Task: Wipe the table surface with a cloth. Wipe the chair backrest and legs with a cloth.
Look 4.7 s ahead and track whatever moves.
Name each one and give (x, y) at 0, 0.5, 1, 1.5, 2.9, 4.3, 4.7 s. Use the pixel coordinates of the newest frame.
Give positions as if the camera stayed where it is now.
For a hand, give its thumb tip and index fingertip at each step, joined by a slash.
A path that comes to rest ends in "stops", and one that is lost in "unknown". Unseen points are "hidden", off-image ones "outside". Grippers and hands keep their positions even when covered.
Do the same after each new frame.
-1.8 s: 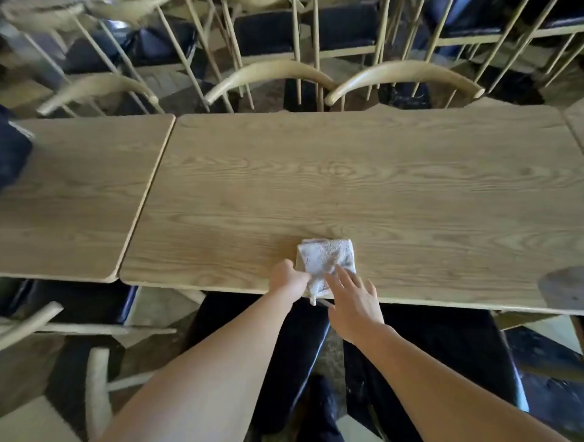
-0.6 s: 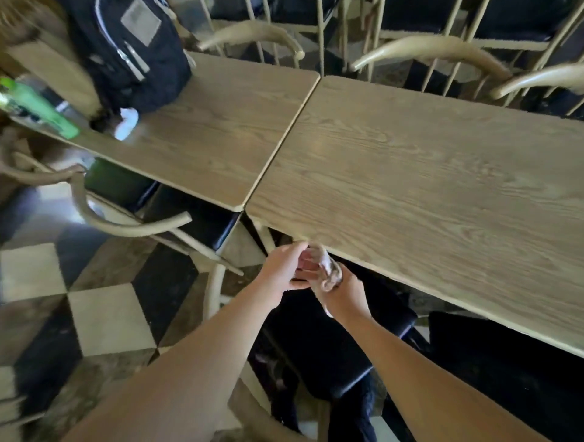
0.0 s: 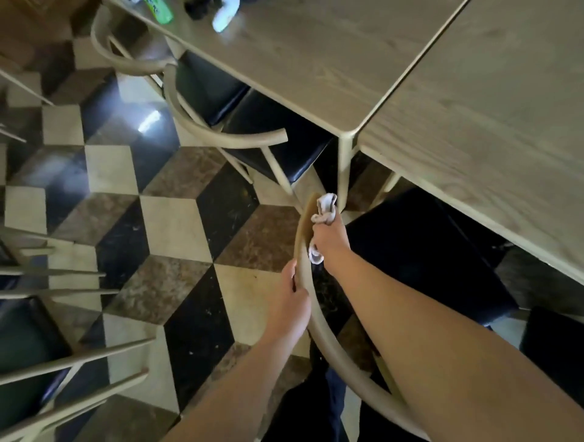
small white cloth: (323, 219) (313, 321) outside (310, 308) (454, 441) (317, 238) (313, 247)
left hand: (306, 277)/(296, 253) (303, 328)/(307, 311) (339, 380)/(344, 373) (287, 313)/(298, 308) (304, 349)/(317, 350) (300, 227)/(295, 202) (309, 246)/(317, 206)
right hand: (318, 222)/(329, 200) (309, 345)/(307, 307) outside/(427, 441) (311, 333)/(308, 298) outside (314, 242)/(307, 237) (307, 253)/(304, 221)

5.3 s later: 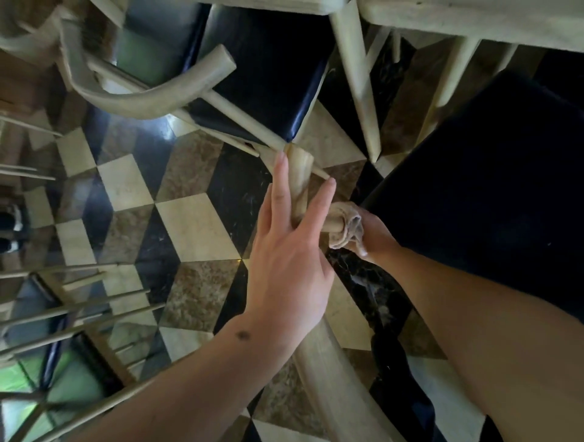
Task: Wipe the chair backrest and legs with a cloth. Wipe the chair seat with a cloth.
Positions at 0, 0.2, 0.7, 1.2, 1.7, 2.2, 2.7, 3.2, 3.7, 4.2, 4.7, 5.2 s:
small white cloth: (345, 227) (328, 226) (335, 227) (471, 257) outside outside outside (500, 398) outside outside (579, 123) (540, 113)
left hand: (307, 248)/(328, 179) (302, 244)/(320, 180) (311, 239)/(329, 175) (286, 207)/(300, 160) outside/(481, 435) outside/(469, 435) outside outside/(454, 430) outside outside (414, 204)/(433, 169) (399, 202)/(424, 182)
right hand: (346, 225)/(338, 209) (317, 228)/(314, 220) (321, 219)/(323, 212) (472, 282)/(461, 276) outside outside outside (473, 405)/(478, 399) outside outside outside (496, 135)/(525, 95)

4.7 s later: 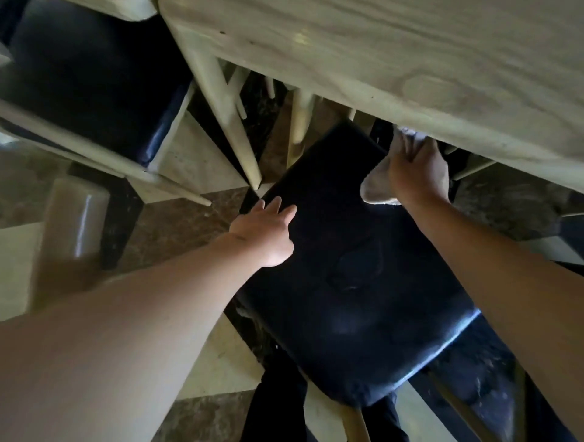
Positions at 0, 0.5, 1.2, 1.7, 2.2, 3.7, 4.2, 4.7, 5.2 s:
small white cloth: (391, 171) (371, 161) (258, 283) (278, 311) (385, 182) (258, 248) (398, 240) (331, 305) (388, 265)
left hand: (276, 237)/(294, 203) (266, 234)/(291, 214) (282, 163)/(286, 157) (254, 159)/(262, 166) (294, 187)/(295, 182) (286, 193)/(303, 190) (287, 199)/(307, 197) (292, 202)/(301, 194) (261, 266)/(301, 203)
right hand: (401, 148)/(404, 152) (344, 176)/(361, 145) (250, 300)/(235, 270) (276, 323)/(251, 314) (396, 208)/(389, 173) (242, 257)/(273, 233) (392, 263)/(407, 228) (310, 326)/(350, 302) (402, 297)/(393, 255)

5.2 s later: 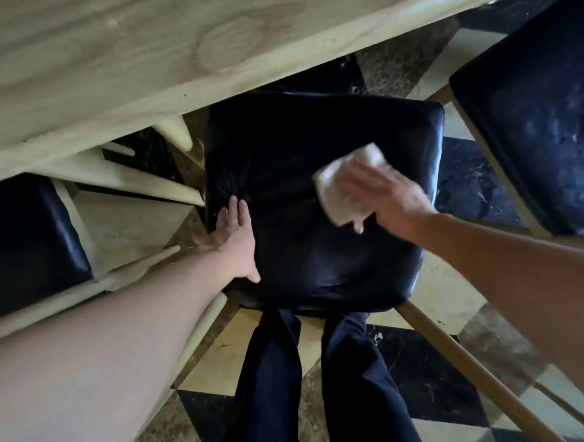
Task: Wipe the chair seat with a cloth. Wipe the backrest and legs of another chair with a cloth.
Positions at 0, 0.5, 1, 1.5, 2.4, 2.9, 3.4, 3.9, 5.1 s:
small white cloth: (350, 185) (305, 228) (230, 247) (356, 106) (246, 261) (342, 184) (282, 261) outside hidden
left hand: (256, 279)/(239, 200) (249, 247)/(243, 204) (195, 153)/(194, 132) (216, 164)/(218, 145) (240, 206)/(242, 184) (230, 242)/(250, 188) (261, 275)/(286, 210) (534, 337)/outside unknown
right hand: (382, 200)/(347, 174) (303, 264)/(310, 216) (261, 248)/(214, 246) (368, 143)/(360, 96) (257, 281)/(237, 249) (337, 219)/(343, 178) (287, 284)/(277, 252) outside unknown

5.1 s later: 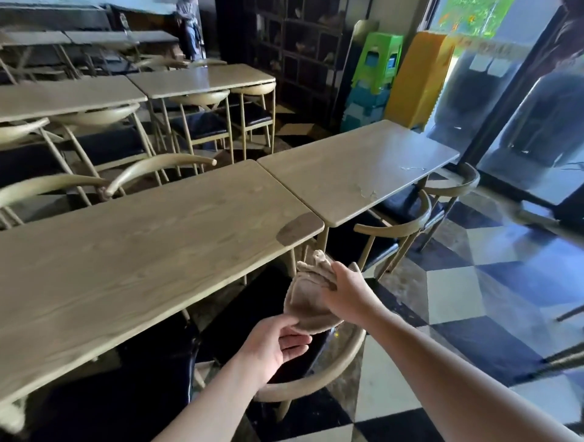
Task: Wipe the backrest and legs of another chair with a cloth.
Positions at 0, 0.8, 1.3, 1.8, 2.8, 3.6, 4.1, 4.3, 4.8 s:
small white cloth: (315, 294) (304, 309) (262, 358) (306, 362) (352, 334) (286, 401) (373, 309) (366, 294) (350, 260)
left hand: (297, 324)/(305, 333) (263, 324)/(268, 323) (286, 388)/(290, 394) (318, 386)/(314, 382) (320, 367)/(324, 360) outside (339, 349)/(330, 351) (345, 336)/(341, 336) (345, 345)/(333, 354)
right hand: (327, 289)/(325, 283) (300, 308)/(300, 305) (272, 367)/(271, 359) (320, 370)/(307, 373) (370, 328)/(349, 335) (305, 394)/(301, 404) (381, 286)/(377, 289) unknown

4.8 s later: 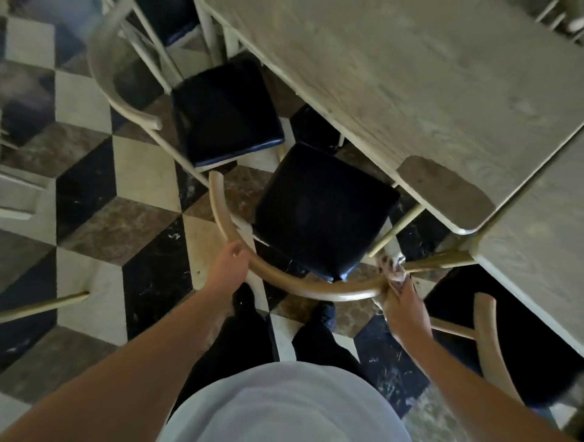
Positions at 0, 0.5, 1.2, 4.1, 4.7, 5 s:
small white cloth: (392, 276) (254, 235) (234, 213) (350, 289) (326, 228) (312, 203)
left hand: (245, 247)/(242, 238) (208, 198)/(213, 205) (228, 167)/(235, 175) (326, 297)/(326, 262) (307, 233)/(313, 188) (308, 197)/(322, 180)
right hand: (389, 289)/(392, 278) (259, 245)/(256, 243) (234, 224)/(230, 206) (339, 292)/(350, 296) (330, 235)/(325, 231) (307, 204)/(310, 195)

